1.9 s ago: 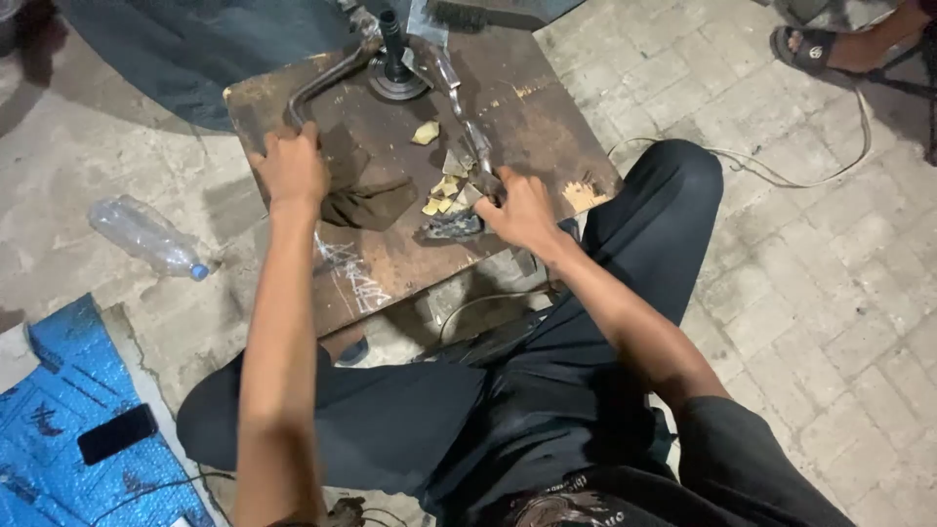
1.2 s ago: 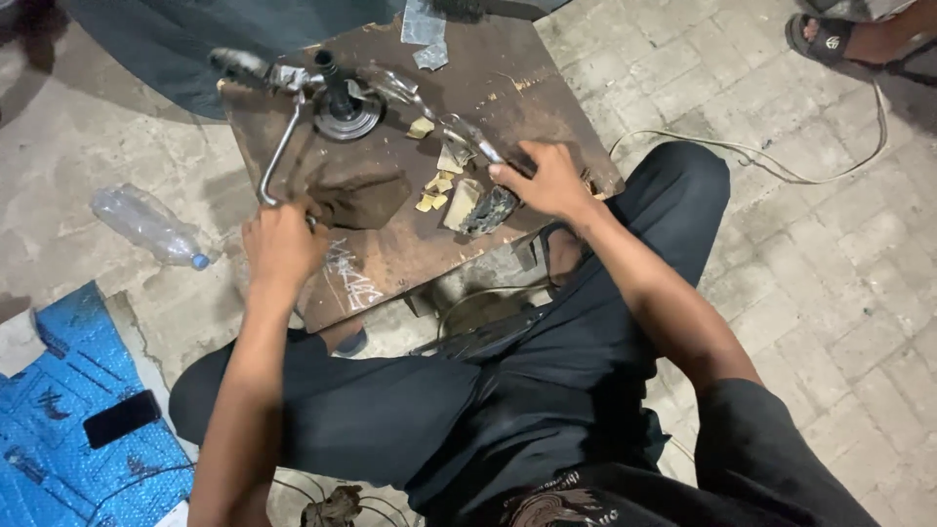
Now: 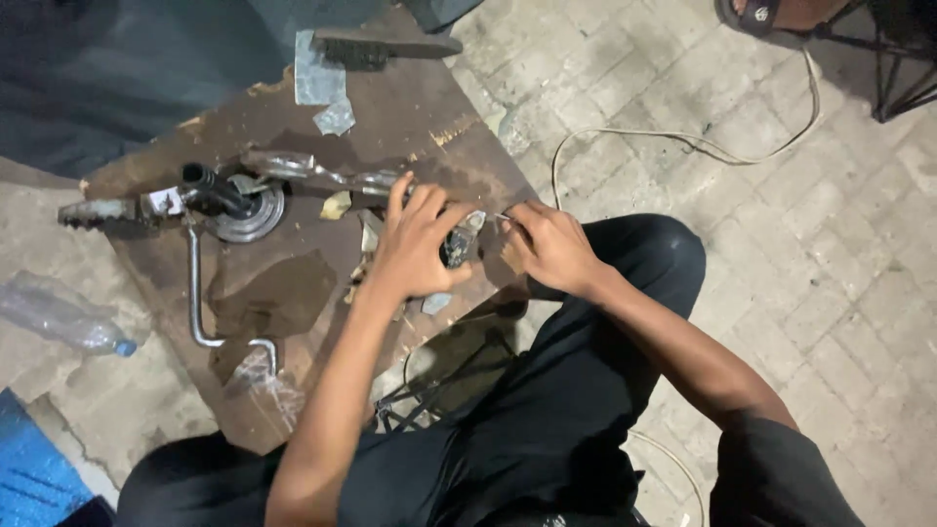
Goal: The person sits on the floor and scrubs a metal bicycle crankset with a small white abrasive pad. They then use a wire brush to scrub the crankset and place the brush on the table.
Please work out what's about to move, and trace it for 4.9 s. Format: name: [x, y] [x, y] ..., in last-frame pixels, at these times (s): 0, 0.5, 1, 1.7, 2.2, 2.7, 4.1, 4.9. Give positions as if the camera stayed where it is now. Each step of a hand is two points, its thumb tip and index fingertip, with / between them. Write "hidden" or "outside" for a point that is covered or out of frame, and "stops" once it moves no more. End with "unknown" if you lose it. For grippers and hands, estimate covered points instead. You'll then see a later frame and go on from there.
small white abrasive pad: [504, 218] [494, 228] [494, 220] [495, 218] [492, 227] [492, 230] [483, 232] [482, 228]
left hand: [466, 268]/[472, 210] [471, 263]/[477, 211] [472, 265]/[475, 217] [476, 254]/[474, 209] [477, 251]/[475, 211] [477, 248]/[475, 210] [482, 243]/[478, 209] [482, 238]/[479, 211]
right hand: [511, 227]/[512, 230] [499, 235]/[500, 226] [503, 229]/[499, 226] [508, 221]/[500, 231] [495, 232]/[492, 235] [495, 232]/[504, 247] [492, 235]/[488, 229] [493, 231]/[488, 226]

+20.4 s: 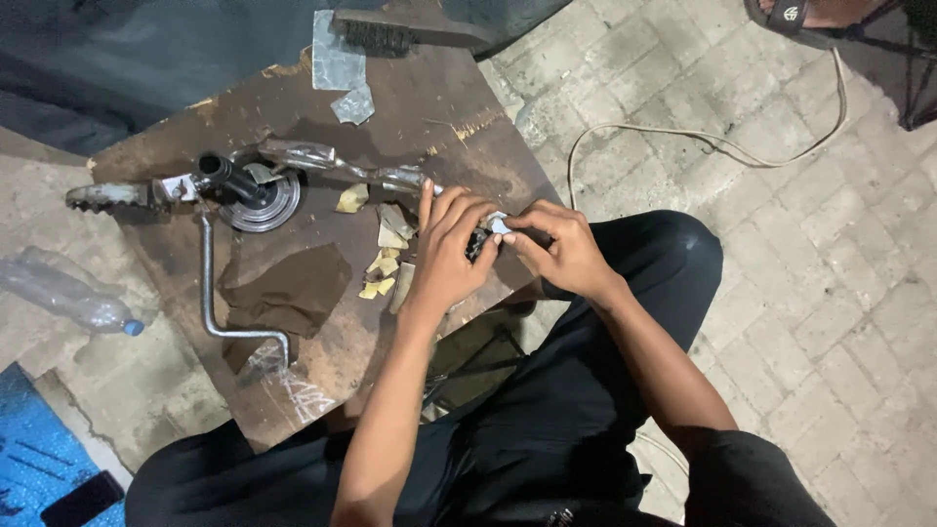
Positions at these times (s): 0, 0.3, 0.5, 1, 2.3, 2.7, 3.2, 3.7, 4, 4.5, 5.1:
right hand: [510, 236]/[505, 227] [512, 237]/[506, 226] [512, 238]/[504, 228] [511, 237]/[505, 228] [511, 236]/[506, 225] [512, 237]/[506, 227] [514, 237]/[508, 226] [516, 237]/[511, 225] [524, 228]/[513, 228] [515, 228]/[517, 228] [512, 239]/[517, 247]

